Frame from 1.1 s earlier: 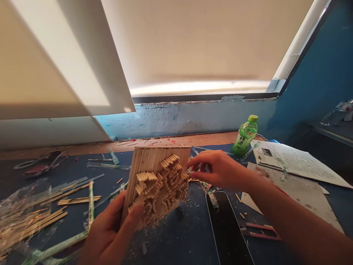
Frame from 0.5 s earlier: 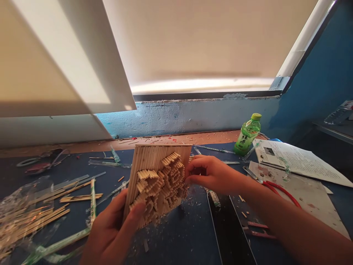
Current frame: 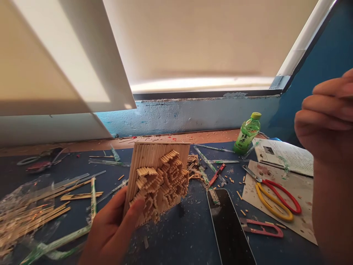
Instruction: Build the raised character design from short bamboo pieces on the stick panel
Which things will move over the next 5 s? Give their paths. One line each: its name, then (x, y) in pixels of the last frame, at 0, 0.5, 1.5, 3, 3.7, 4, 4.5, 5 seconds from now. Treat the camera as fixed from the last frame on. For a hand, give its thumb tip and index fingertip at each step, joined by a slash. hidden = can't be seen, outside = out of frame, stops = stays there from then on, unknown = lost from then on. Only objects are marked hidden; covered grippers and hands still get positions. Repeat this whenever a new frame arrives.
short bamboo piece: hidden (190, 178) (271, 111) hidden hidden hidden hidden hidden

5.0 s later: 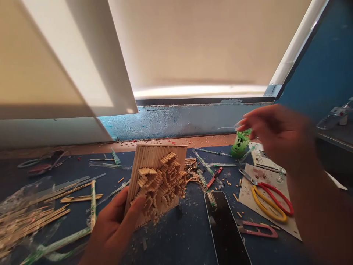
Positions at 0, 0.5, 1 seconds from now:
right hand: (240, 134)/(233, 132) (219, 155)/(217, 155) (217, 156)/(217, 152)

